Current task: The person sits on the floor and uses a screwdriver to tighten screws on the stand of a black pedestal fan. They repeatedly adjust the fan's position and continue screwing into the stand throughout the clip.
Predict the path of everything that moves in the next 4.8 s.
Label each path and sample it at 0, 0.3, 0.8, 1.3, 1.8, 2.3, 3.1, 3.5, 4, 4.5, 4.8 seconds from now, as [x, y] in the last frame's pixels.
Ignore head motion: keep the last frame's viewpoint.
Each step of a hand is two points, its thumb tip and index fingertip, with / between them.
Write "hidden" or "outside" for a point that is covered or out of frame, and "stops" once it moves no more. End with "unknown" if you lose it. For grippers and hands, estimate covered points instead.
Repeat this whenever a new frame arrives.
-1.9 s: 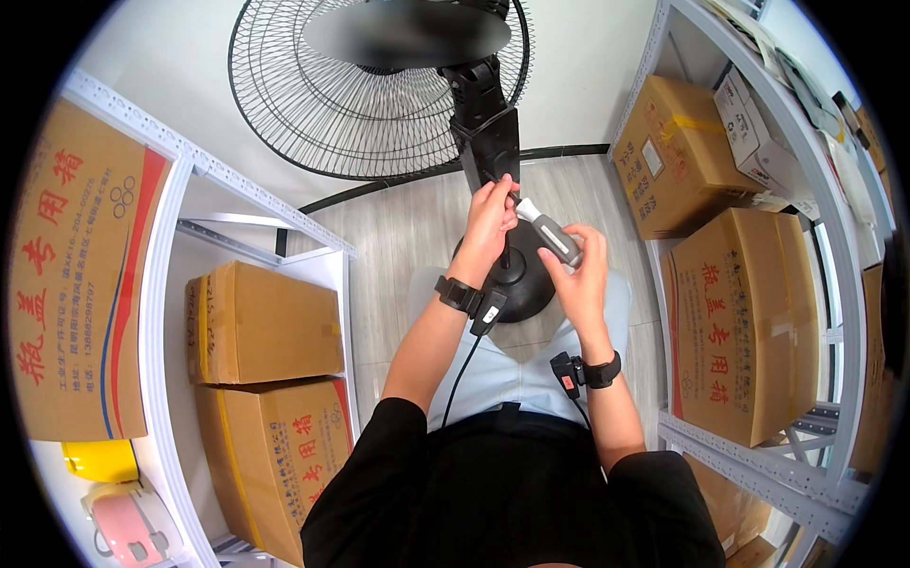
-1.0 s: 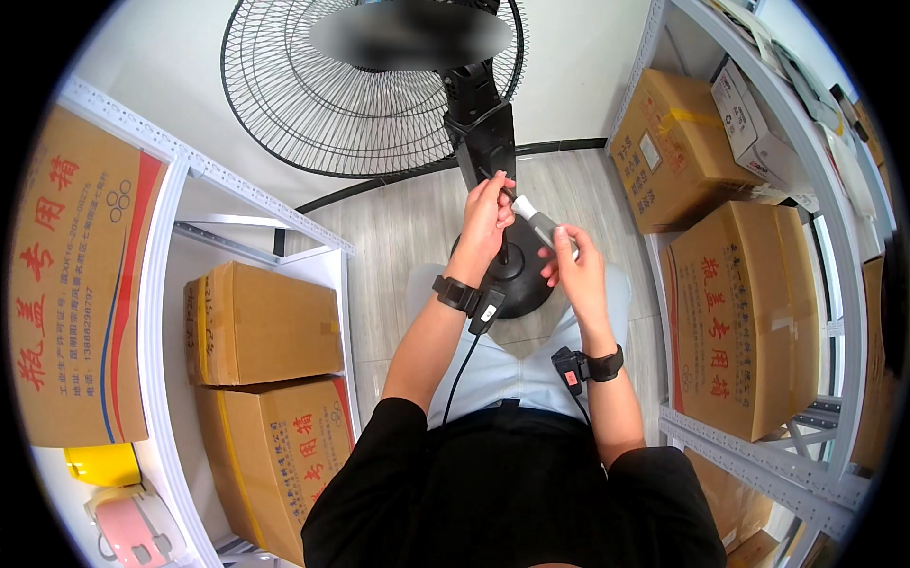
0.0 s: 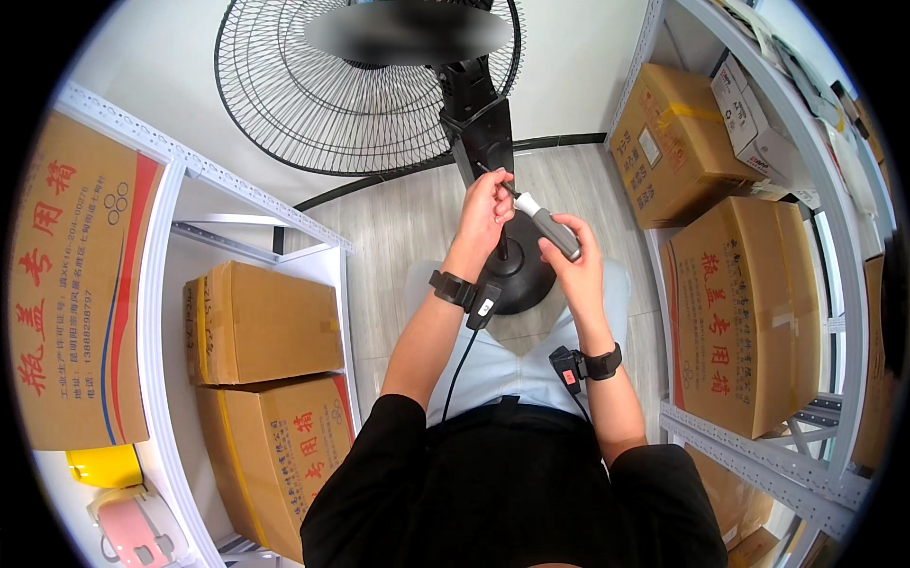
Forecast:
gray and white screwdriver: [539, 216] [544, 217] [556, 229] [578, 195] [565, 179] [565, 179] [564, 178] [567, 172] [566, 180] stops
left hand: [499, 172]/[509, 178] [495, 178]/[507, 176] [475, 165]/[499, 177] [468, 185]/[478, 182] [486, 172]/[463, 162] [492, 162]/[471, 157] [498, 169]/[477, 153] stops
right hand: [549, 234]/[553, 218] [559, 233]/[558, 223] [576, 244]/[573, 235] [595, 209]/[592, 201] [584, 185]/[581, 181] [590, 179]/[579, 186] [587, 180]/[580, 185] [586, 182]/[587, 173] [580, 194]/[584, 182] [575, 193]/[577, 181] [566, 190]/[568, 186]

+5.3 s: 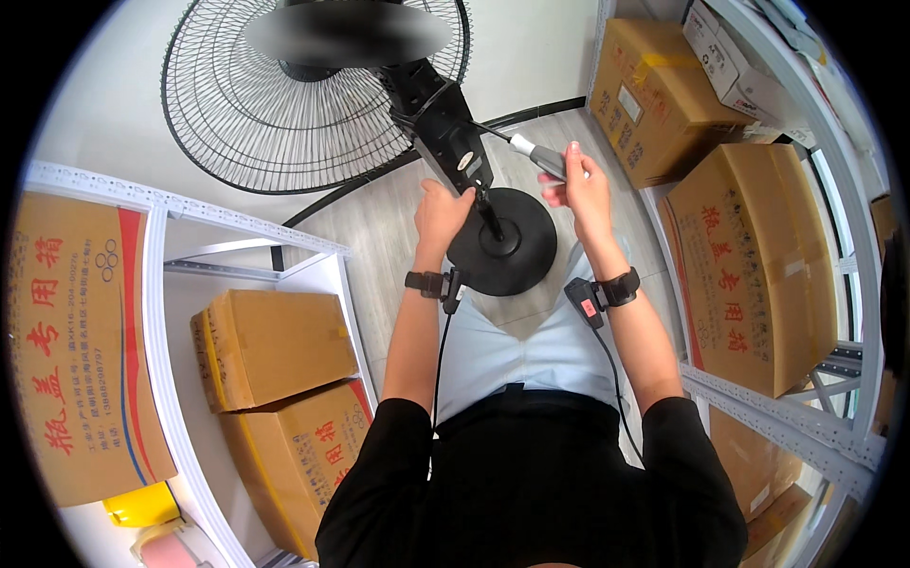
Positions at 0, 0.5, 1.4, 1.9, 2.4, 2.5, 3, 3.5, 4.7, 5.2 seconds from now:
gray and white screwdriver: [533, 152] [524, 157] [527, 158] [531, 159] [531, 159] [527, 163] [529, 168] [542, 170] [526, 164] [531, 159]
left hand: [467, 187]/[433, 186] [487, 125]/[504, 139] [492, 126]/[508, 137] [493, 125]/[508, 136] [493, 127]/[507, 135] [492, 128]/[505, 135] [499, 136]/[507, 137] [494, 131]/[507, 133] stops
right hand: [560, 147]/[553, 158] [554, 161]/[556, 157] [544, 175]/[557, 159] [549, 178]/[565, 155] [547, 177]/[560, 159] [545, 180]/[554, 165] [549, 175]/[542, 179] [560, 179]/[559, 177] [540, 180]/[544, 169] [557, 169]/[554, 162]

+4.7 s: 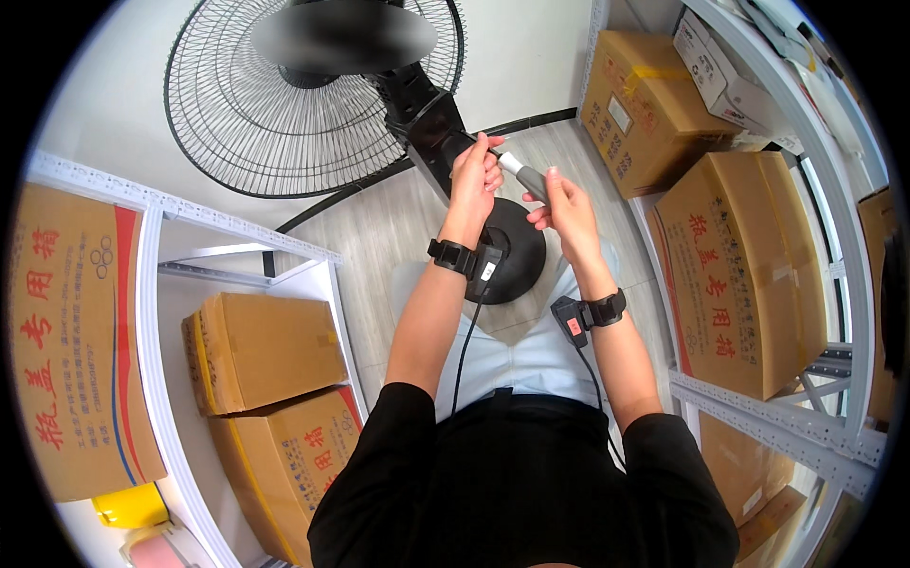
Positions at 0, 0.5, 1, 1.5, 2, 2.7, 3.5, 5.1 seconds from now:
gray and white screwdriver: [520, 172] [525, 166] [550, 181] [602, 94] hidden hidden outside [507, 230]
left hand: [481, 134]/[500, 142] [485, 139]/[501, 136] [469, 138]/[487, 135] [433, 129]/[455, 128] [409, 178]/[415, 164] [413, 174]/[417, 162] [417, 170]/[423, 158] [470, 193]/[481, 195]
right hand: [534, 186]/[538, 176] [551, 177]/[548, 170] [572, 200]/[575, 184] [658, 105]/[664, 85] unknown

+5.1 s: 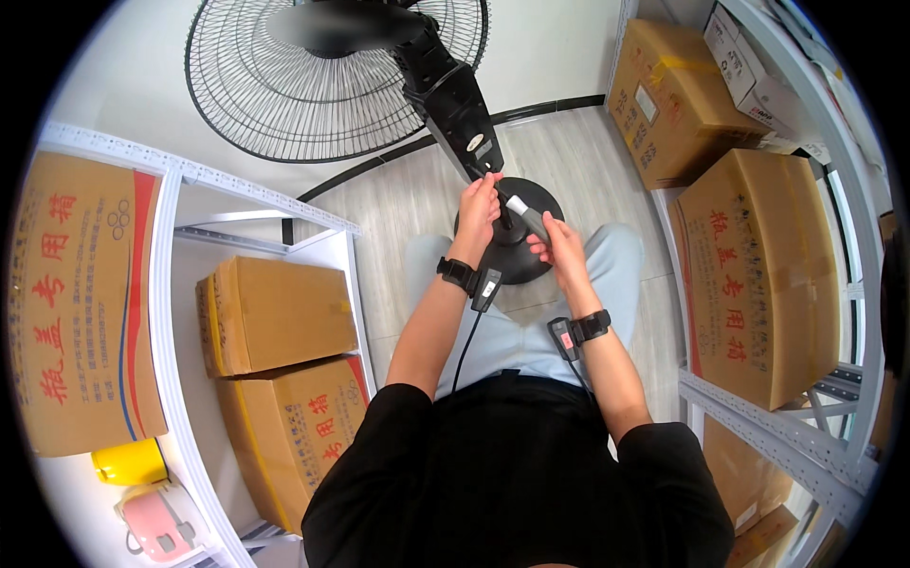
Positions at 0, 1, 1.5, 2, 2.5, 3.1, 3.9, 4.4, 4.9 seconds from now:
gray and white screwdriver: [525, 213] [512, 207] [514, 208] [510, 206] [513, 212] [517, 203] [511, 204] stops
right hand: [547, 212]/[536, 225] [524, 218]/[528, 211] [524, 218]/[526, 213] [532, 205]/[524, 233] [532, 214]/[524, 233] [532, 207]/[530, 210] [522, 211]/[526, 211] [527, 216]/[521, 221] [516, 216]/[520, 216]

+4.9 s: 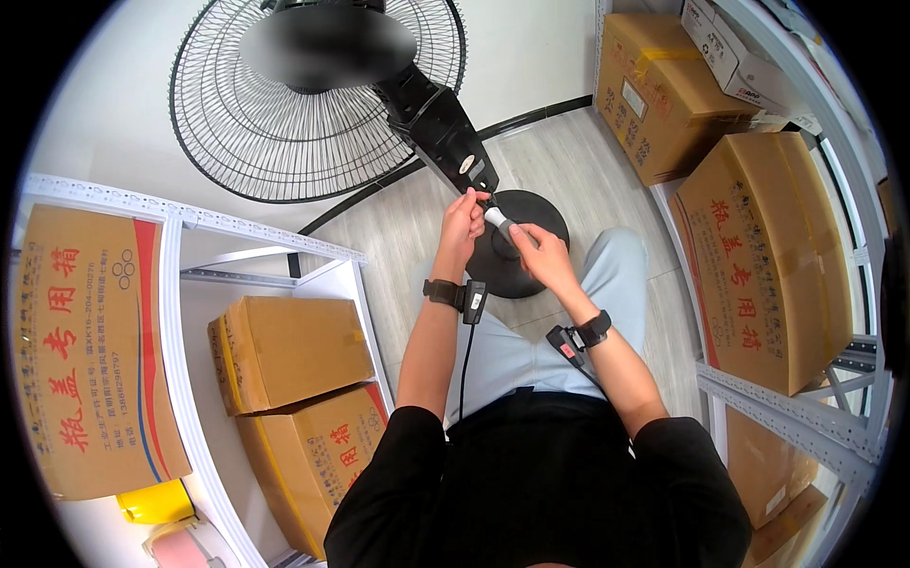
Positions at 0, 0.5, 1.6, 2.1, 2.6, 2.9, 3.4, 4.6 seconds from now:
gray and white screwdriver: [503, 224] [535, 216] [534, 189] stops
left hand: [468, 189]/[486, 195] [498, 185]/[514, 192] [493, 183]/[502, 185] [504, 165]/[517, 170] [501, 167]/[516, 172] [498, 167]/[515, 172] [500, 167]/[515, 172] [494, 161]/[509, 169]
right hand: [513, 233]/[517, 232] [543, 225]/[548, 222] [545, 189]/[548, 204] [545, 203]/[554, 181] [546, 199]/[545, 199] [544, 201]/[551, 190] [549, 198]/[547, 195] [545, 203]/[550, 202]

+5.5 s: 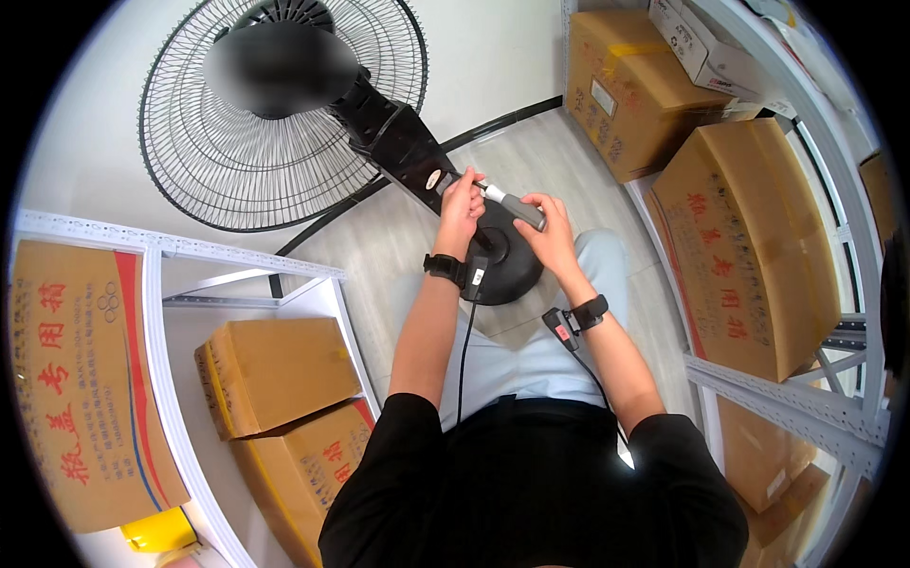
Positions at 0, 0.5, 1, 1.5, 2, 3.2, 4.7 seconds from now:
gray and white screwdriver: [505, 200] [502, 202] [502, 204] [512, 199] [512, 202] [526, 242] [494, 249]
left hand: [468, 169]/[478, 179] [462, 169]/[473, 179] [463, 169]/[475, 176] [467, 170]/[477, 175] [469, 179]/[474, 177] [459, 223]/[465, 216] [459, 223]/[466, 223]
right hand: [520, 209]/[527, 199] [518, 211]/[522, 203] [526, 202]/[518, 202] [527, 201]/[529, 194] [523, 220]/[527, 202] [541, 248]/[541, 237] [509, 253]/[503, 254]

